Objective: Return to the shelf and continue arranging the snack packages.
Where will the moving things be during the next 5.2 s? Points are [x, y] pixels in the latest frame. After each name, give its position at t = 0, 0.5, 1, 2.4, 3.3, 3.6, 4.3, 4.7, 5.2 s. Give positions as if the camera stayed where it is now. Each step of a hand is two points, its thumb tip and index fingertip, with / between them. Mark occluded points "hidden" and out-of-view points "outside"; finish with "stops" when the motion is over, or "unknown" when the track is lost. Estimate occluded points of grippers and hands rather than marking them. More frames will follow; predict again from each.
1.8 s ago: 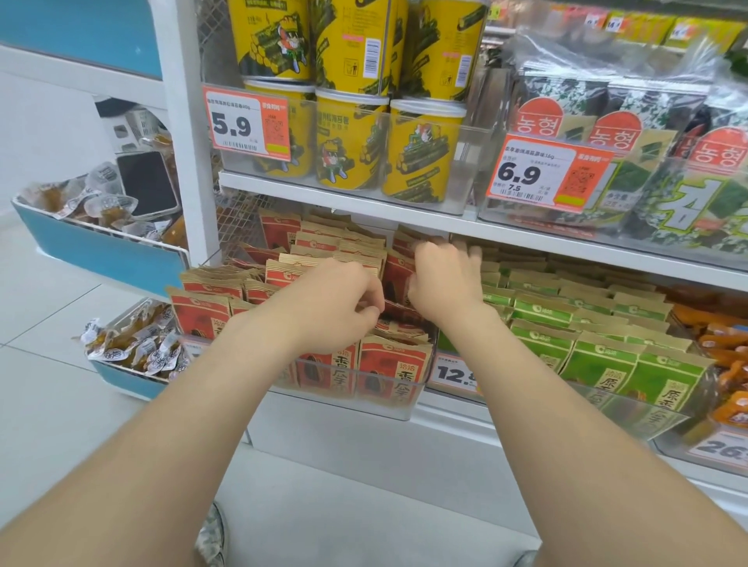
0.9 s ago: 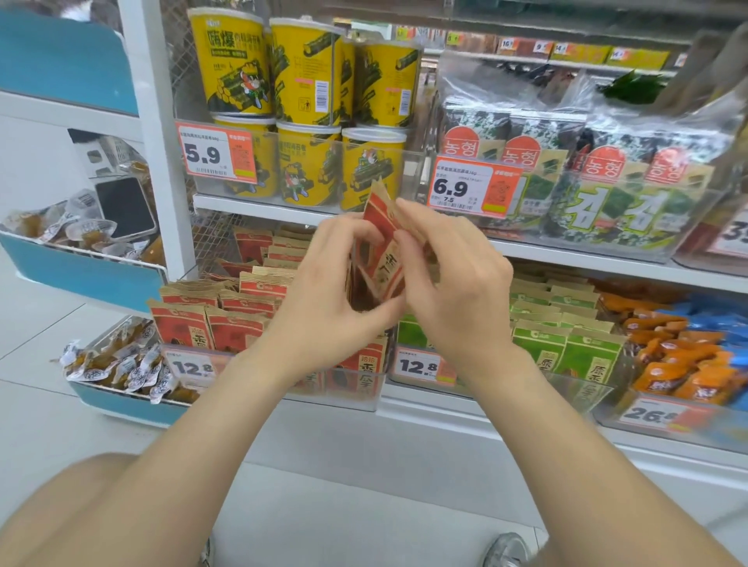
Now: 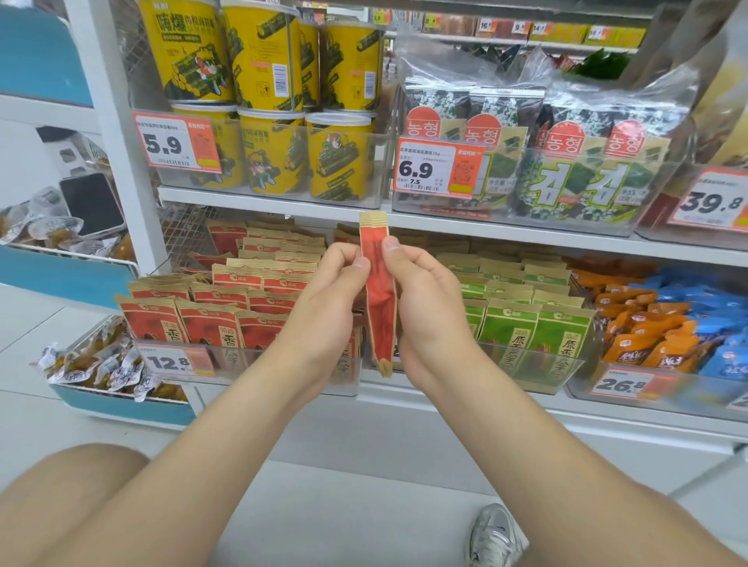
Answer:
red sunflower seed packet: [379, 293] [332, 256] [358, 254] [348, 307] [352, 308] [350, 312] [345, 313] [344, 307] [313, 286]
left hand: [363, 258]/[376, 277] [309, 229]/[327, 252] [346, 269]/[357, 263] [334, 266]/[337, 243] [345, 267]/[344, 232] [348, 260]/[361, 244] [342, 266]/[354, 267] [337, 259]/[346, 257] [299, 238]/[312, 239]
right hand: [386, 245]/[373, 256] [333, 281]/[349, 265] [367, 249]/[357, 297] [359, 269]/[356, 281] [367, 252]/[357, 280] [357, 250]/[353, 247] [358, 257]/[354, 266] [346, 277]/[350, 270] [327, 341]/[317, 260]

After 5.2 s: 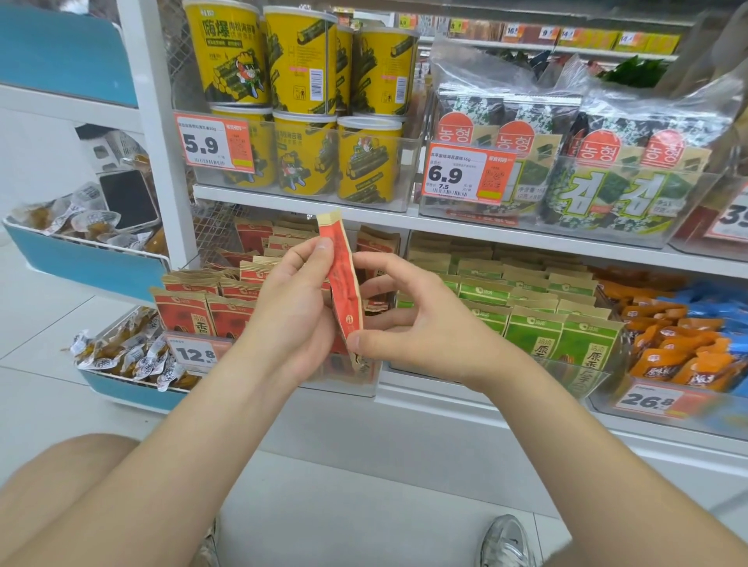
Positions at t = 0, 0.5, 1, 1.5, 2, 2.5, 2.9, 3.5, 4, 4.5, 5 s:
red sunflower seed packet: [342, 286] [362, 259] [372, 277] [378, 297] [396, 288] [418, 241] [356, 281] [353, 294] [351, 288] [351, 279] [356, 295]
left hand: [330, 239]/[342, 240] [367, 281]/[379, 231] [383, 262]/[400, 247] [366, 289]/[401, 266] [351, 251]/[363, 265] [310, 253]/[332, 244] [323, 292]/[332, 286] [326, 295]/[335, 290] [326, 294]/[336, 289] [328, 295]/[335, 283] [333, 295]/[336, 287]
right hand: [354, 341]/[348, 261] [370, 298]/[373, 249] [343, 323]/[386, 237] [411, 241]/[413, 255] [454, 234]/[460, 267] [437, 233]/[441, 227] [380, 276]/[366, 255] [361, 297]/[363, 286] [371, 286]/[370, 282] [376, 268]/[366, 269] [377, 249]/[376, 261]

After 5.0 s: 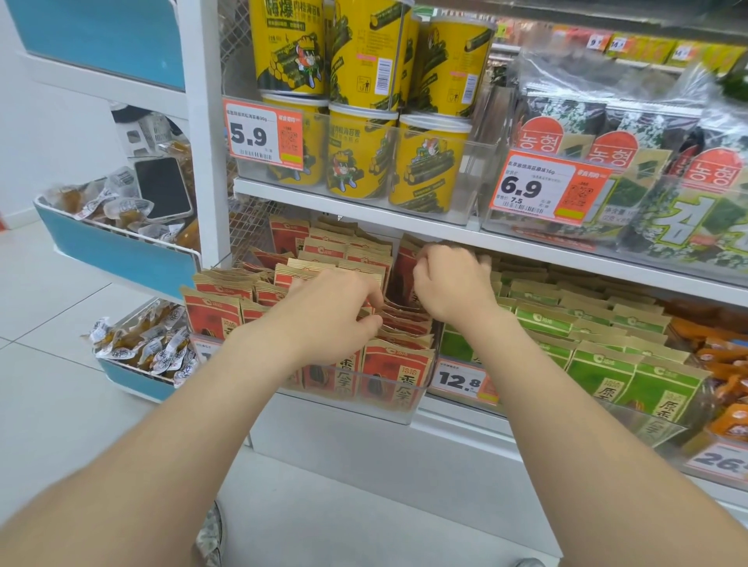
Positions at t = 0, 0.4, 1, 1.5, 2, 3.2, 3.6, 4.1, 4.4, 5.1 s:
red sunflower seed packet: [409, 267] [403, 273] [410, 275] [457, 286] [479, 344] [486, 279] [478, 283] [460, 310] [439, 315] [474, 361]
left hand: [380, 312]/[382, 302] [381, 311]/[384, 304] [378, 302]/[379, 302] [410, 234]/[420, 231] [466, 262]/[465, 271] [453, 306]/[473, 246] [441, 322]/[458, 247] [443, 286]/[447, 270] [405, 277]/[423, 280] [445, 300]/[461, 272]
right hand: [427, 263]/[423, 275] [422, 278]/[420, 270] [448, 295]/[444, 294] [497, 230]/[513, 192] [482, 267]/[478, 291] [466, 259]/[460, 300] [469, 263]/[453, 293] [407, 330]/[456, 332] [420, 303]/[479, 241] [489, 267]/[495, 322]

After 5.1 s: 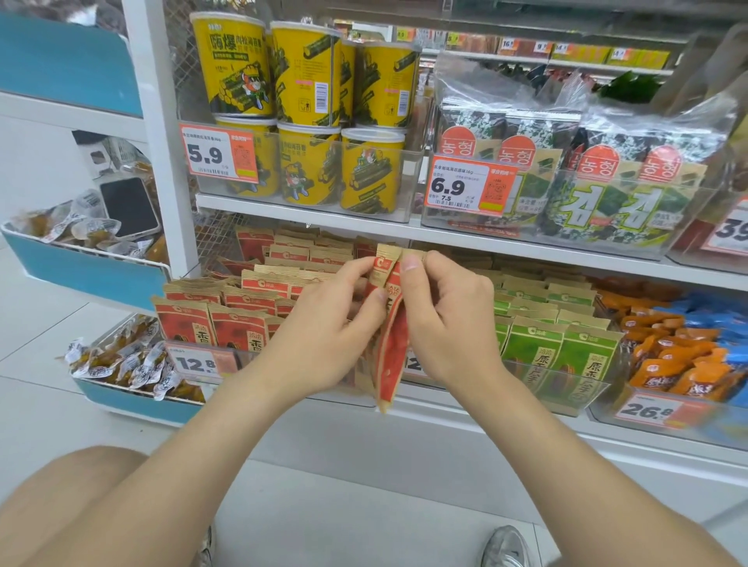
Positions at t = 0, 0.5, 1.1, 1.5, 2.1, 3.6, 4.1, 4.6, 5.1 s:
red sunflower seed packet: [387, 327] [383, 342] [401, 327] [392, 322] [348, 273] [386, 288] [399, 325] [388, 309] [377, 270]
left hand: [381, 286]/[395, 262] [383, 279]/[399, 292] [396, 283]/[397, 269] [380, 281]/[379, 296] [326, 235]/[339, 247] [368, 273]/[359, 289] [398, 308]/[400, 301] [377, 291]/[369, 297] [332, 306]/[335, 317]
right hand: [412, 255]/[419, 300] [408, 263]/[414, 292] [399, 242]/[371, 261] [398, 253]/[386, 278] [363, 290]/[376, 292] [350, 319]/[434, 210] [432, 255]/[427, 292] [413, 279]/[411, 281] [401, 272]/[387, 253]

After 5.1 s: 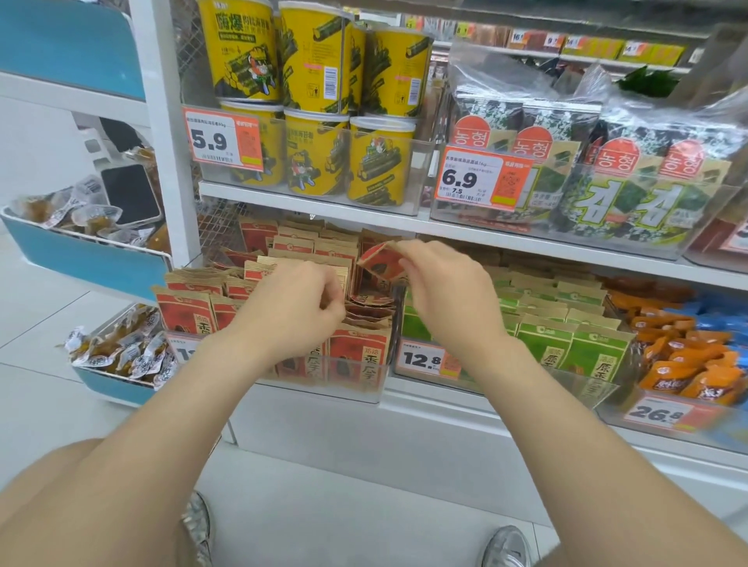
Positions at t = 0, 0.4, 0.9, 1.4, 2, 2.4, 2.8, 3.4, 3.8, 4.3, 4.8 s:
red sunflower seed packet: [386, 263] [362, 291] [361, 290] [360, 281] [364, 289] hidden hidden hidden hidden hidden hidden
red sunflower seed packet: [374, 241] [374, 241] [374, 241] [374, 241] [363, 255] [361, 258] [371, 259] [378, 264] [410, 289] [400, 291] [375, 262]
left hand: [337, 300]/[340, 311] [339, 293]/[343, 302] [342, 295]/[346, 304] [344, 294]/[347, 304] [338, 290]/[339, 302] [334, 294]/[336, 304] [337, 287]/[346, 284] [364, 226]/[368, 208] [412, 254]/[410, 243] [396, 244]/[409, 255] [355, 221]/[375, 227]
right hand: [408, 266]/[395, 246] [369, 295]/[370, 283] [382, 295]/[373, 288] [373, 279]/[380, 278] [368, 255]/[371, 244] [382, 267]/[376, 261] [409, 272]/[388, 266] [421, 231]/[413, 231] [435, 246]/[425, 255] [419, 253]/[408, 258] [381, 285]/[390, 267]

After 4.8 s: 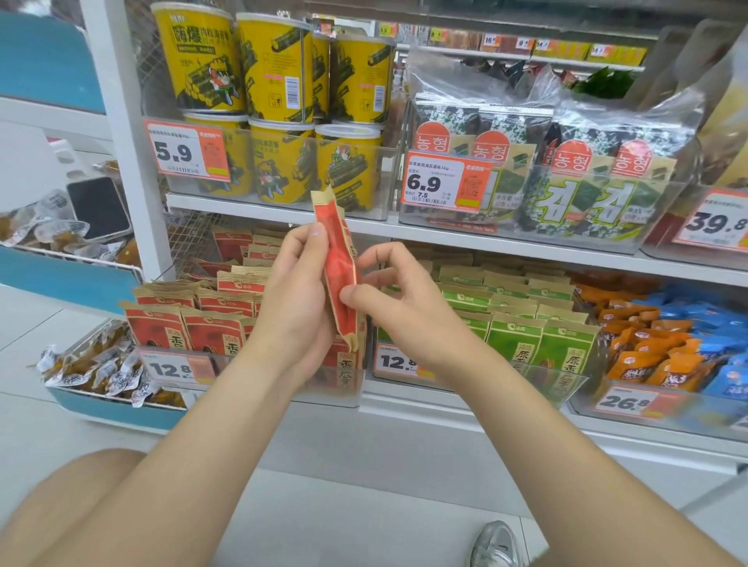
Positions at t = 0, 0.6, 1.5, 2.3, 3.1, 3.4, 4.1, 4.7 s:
red sunflower seed packet: [339, 269] [375, 230] [368, 243] [364, 273] [358, 320] [364, 324] [362, 315] [366, 315]
left hand: [319, 229]/[340, 233] [361, 273]/[370, 237] [353, 312]/[358, 225] [334, 262]/[353, 265] [359, 271]/[350, 275] [352, 270]/[355, 287] [373, 274]/[362, 267] [362, 271]/[366, 277]
right hand: [345, 291]/[356, 272] [385, 243]/[393, 287] [365, 259]/[373, 297] [337, 311]/[367, 265] [371, 276]/[386, 299] [374, 280]/[386, 299] [371, 273]/[367, 273] [374, 269]/[361, 282]

